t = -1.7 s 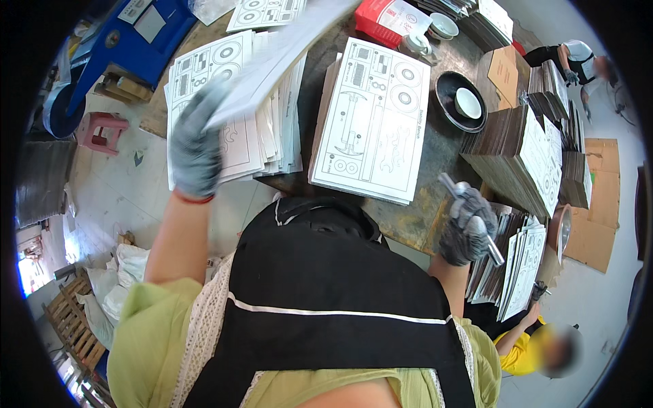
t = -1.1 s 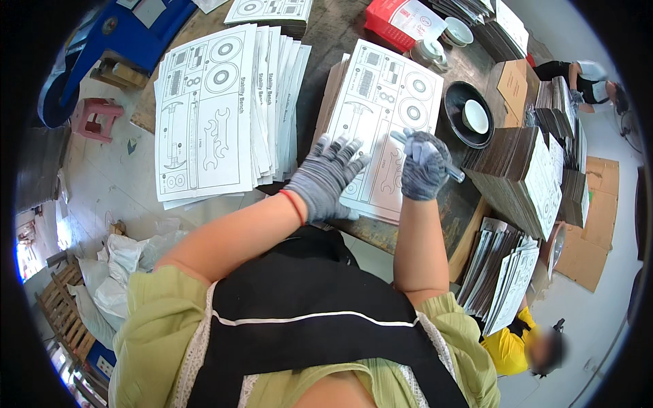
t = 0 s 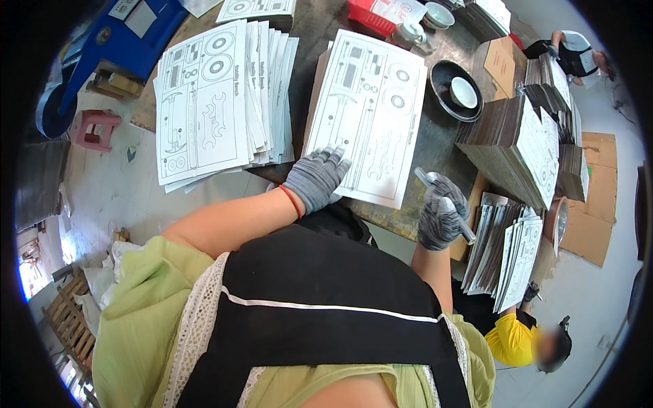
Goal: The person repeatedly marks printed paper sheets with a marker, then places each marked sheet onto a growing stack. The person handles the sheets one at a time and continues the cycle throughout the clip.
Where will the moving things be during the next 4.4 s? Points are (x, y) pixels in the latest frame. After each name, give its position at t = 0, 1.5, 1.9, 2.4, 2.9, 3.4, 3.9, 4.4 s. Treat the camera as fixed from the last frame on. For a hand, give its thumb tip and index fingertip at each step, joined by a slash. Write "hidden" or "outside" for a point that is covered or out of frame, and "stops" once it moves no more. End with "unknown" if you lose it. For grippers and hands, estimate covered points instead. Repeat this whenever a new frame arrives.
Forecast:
silver marker pen: (446, 205) (396, 110) (376, 161) (417, 200) (472, 203) (449, 195) (416, 160) (405, 108)
printed paper sheet: (368, 115) (203, 103) (203, 103) (203, 103) (203, 103) hidden hidden hidden
printed paper sheet: hidden (370, 107) (370, 107) (370, 107) (385, 86) (194, 101) (191, 106) (191, 106)
left hand: (339, 193)/(346, 159) (358, 182)/(360, 131) (356, 174)/(353, 126) (346, 185)/(352, 140) (332, 157)/(331, 125) (202, 172)/(207, 148) (360, 190)/(369, 146) (354, 183)/(366, 141)
right hand: (444, 200)/(437, 189) (384, 102)/(380, 92) (359, 150)/(358, 139) (415, 204)/(409, 192) (475, 197)/(467, 209) (452, 185)/(442, 189) (410, 148)/(404, 143) (407, 100)/(396, 96)

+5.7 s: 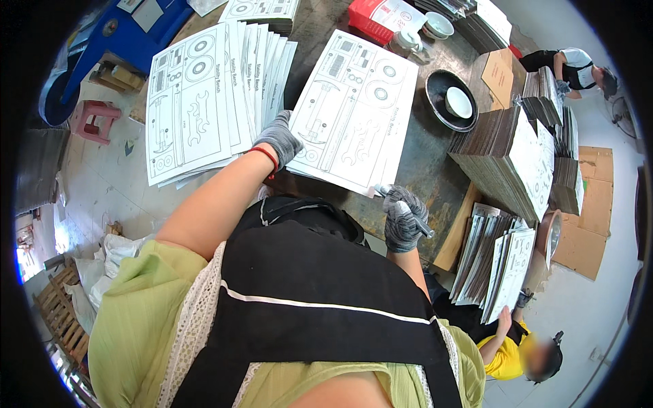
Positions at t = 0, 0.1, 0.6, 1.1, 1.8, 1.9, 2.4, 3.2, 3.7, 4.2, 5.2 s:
silver marker pen: (404, 211) (405, 211) (392, 199) (406, 167) (370, 159) (360, 193) (414, 202) (433, 194) (403, 127) (370, 130) (446, 214)
printed paper sheet: (353, 110) (354, 106) (181, 90) (189, 102) (189, 102) (189, 102) (189, 102) hidden hidden hidden hidden
printed paper sheet: hidden hidden (360, 106) (360, 106) (360, 106) (360, 106) (360, 106) (184, 102) stops
printed paper sheet: hidden hidden hidden hidden hidden hidden hidden (363, 107) (363, 107) (363, 107) (361, 128)
left hand: (300, 147)/(296, 119) (299, 144)/(295, 117) (135, 143)/(130, 130) (341, 183)/(347, 131) (344, 182)/(344, 130) (344, 181)/(343, 129) (339, 184)/(344, 138) (162, 178)/(170, 155) (346, 187)/(350, 137) (349, 185)/(348, 133) (325, 200)/(342, 163)
right hand: (399, 201)/(390, 204) (401, 201)/(392, 206) (381, 190)/(375, 184) (404, 154)/(391, 156) (356, 150)/(355, 142) (345, 188)/(346, 187) (416, 198)/(402, 186) (437, 183)/(427, 170) (403, 114)/(398, 129) (356, 119)/(357, 117) (451, 206)/(441, 201)

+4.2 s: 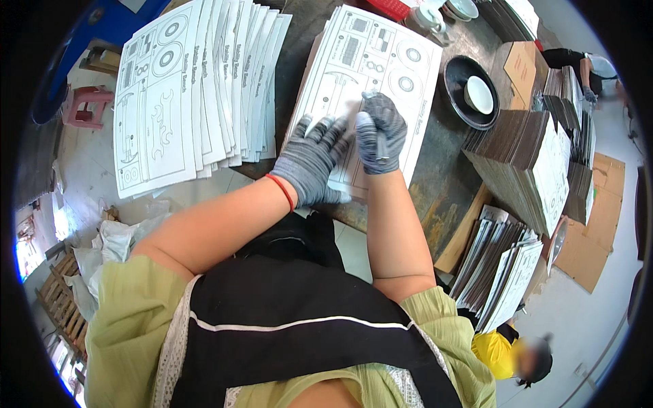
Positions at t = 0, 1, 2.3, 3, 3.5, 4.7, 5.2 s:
silver marker pen: (375, 131) (457, 242) (426, 154) (368, 164) (410, 225) (411, 138) (366, 179)
printed paper sheet: (371, 96) (365, 125) (160, 102) (160, 102) (160, 102) hidden hidden
left hand: (346, 193)/(348, 130) (318, 210)/(339, 167) (338, 197)/(351, 139) (340, 185)/(342, 123) (332, 192)/(343, 140) (338, 195)/(343, 130) (337, 188)/(343, 131)
right hand: (359, 116)/(360, 113) (464, 234)/(453, 226) (430, 143)/(408, 132) (349, 155)/(349, 144) (403, 218)/(393, 203) (414, 124)/(399, 118) (349, 167)/(349, 150)

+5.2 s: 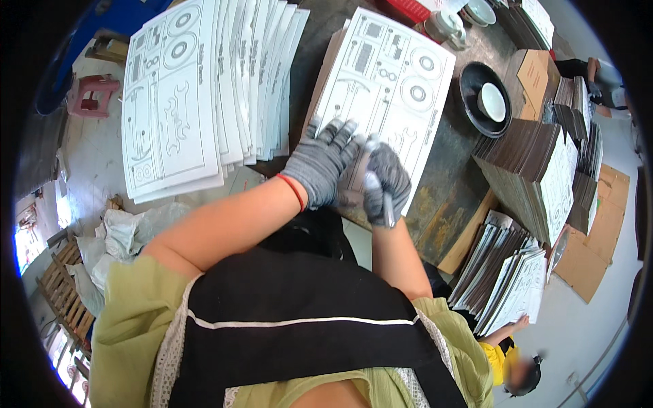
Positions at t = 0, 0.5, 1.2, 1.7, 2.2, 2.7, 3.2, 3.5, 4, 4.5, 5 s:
silver marker pen: (382, 185) (430, 236) (442, 214) (416, 130) (356, 232) (484, 277) (451, 235) (439, 210) (421, 123) (357, 222) (419, 237)
printed paper sheet: (386, 104) (386, 104) (163, 95) (167, 96) (167, 96) (167, 96) hidden hidden hidden hidden hidden
printed paper sheet: hidden hidden (384, 108) (384, 108) (384, 108) (408, 94) (168, 92) stops
left hand: (351, 189)/(360, 133) (349, 195)/(361, 139) (187, 188)/(204, 158) (347, 204)/(362, 143) (342, 191)/(354, 134) (369, 176)/(365, 137) (172, 188)/(178, 163) (335, 202)/(356, 146) (349, 197)/(363, 140) (345, 179)/(354, 129) (318, 142)/(307, 122)
right hand: (365, 172)/(367, 154) (432, 232)/(426, 210) (460, 219)/(439, 183) (412, 115)/(404, 110) (337, 225)/(342, 224) (491, 278)/(488, 254) (463, 229)/(445, 211) (443, 198)/(425, 186) (417, 108)/(408, 106) (338, 213)/(340, 209) (410, 227)/(401, 217)

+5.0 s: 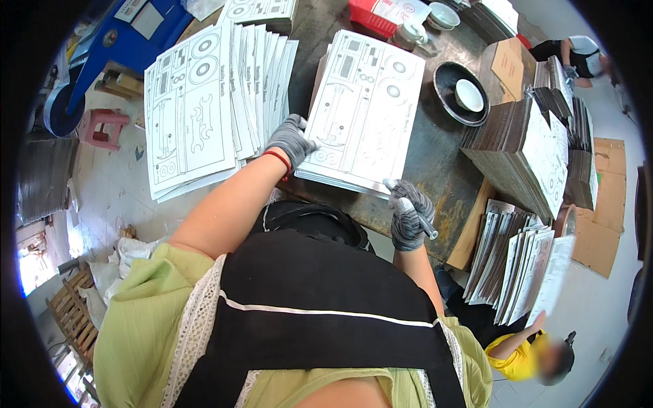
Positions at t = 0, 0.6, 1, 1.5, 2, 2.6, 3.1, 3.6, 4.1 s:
silver marker pen: (411, 209) (426, 215) (409, 196) (405, 134) (378, 126) (388, 205) (412, 221) (406, 194) (399, 116)
printed paper sheet: (365, 110) (351, 96) (203, 104) (198, 107) (198, 107) (198, 107) (198, 107) hidden hidden
printed paper sheet: hidden (367, 109) (367, 109) (367, 109) (367, 109) (370, 111) (366, 98) (197, 105) (187, 109)
left hand: (317, 148)/(305, 131) (283, 131)/(286, 112) (148, 153)/(140, 139) (350, 187)/(353, 139) (355, 186)/(349, 135) (343, 170)/(323, 118) (310, 142)/(304, 121) (167, 145)/(150, 120) unknown
right hand: (401, 199)/(392, 195) (421, 206)/(409, 205) (401, 185)/(393, 181) (400, 122)/(391, 118) (366, 116)/(364, 106) (370, 194)/(372, 182) (402, 214)/(393, 208) (395, 184)/(390, 189) (401, 104)/(388, 101)

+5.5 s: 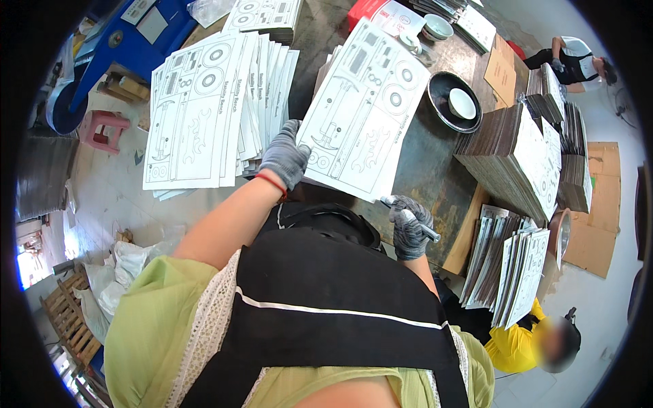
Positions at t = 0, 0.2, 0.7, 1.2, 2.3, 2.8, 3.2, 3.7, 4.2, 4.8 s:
silver marker pen: (410, 219) (413, 218) (393, 203) (398, 144) (370, 199) (418, 220) (416, 199) (395, 123) (360, 205) (444, 217)
printed paper sheet: (362, 110) (267, 59) (216, 94) (223, 89) (223, 89) (223, 89) hidden hidden hidden hidden
printed paper sheet: hidden (364, 122) (364, 122) (364, 122) (367, 122) (368, 122) (203, 83) (213, 96) stops
printed paper sheet: hidden hidden hidden hidden hidden hidden (364, 118) (364, 118) (364, 118) (365, 140)
left hand: (306, 148)/(296, 125) (201, 123)/(190, 100) (185, 135)/(180, 126) (341, 204)/(349, 161) (343, 180)/(331, 135) (319, 171)/(307, 148) (165, 135)/(154, 119) (349, 193)/(350, 145) (346, 188)/(347, 142) (328, 210)/(343, 178)
right hand: (403, 211)/(394, 211) (405, 206)/(396, 210) (383, 194)/(377, 200) (397, 134)/(387, 127) (359, 196)/(358, 200) (412, 210)/(403, 207) (412, 193)/(401, 195) (397, 115)/(386, 114) (344, 199)/(347, 200) (445, 208)/(436, 209)

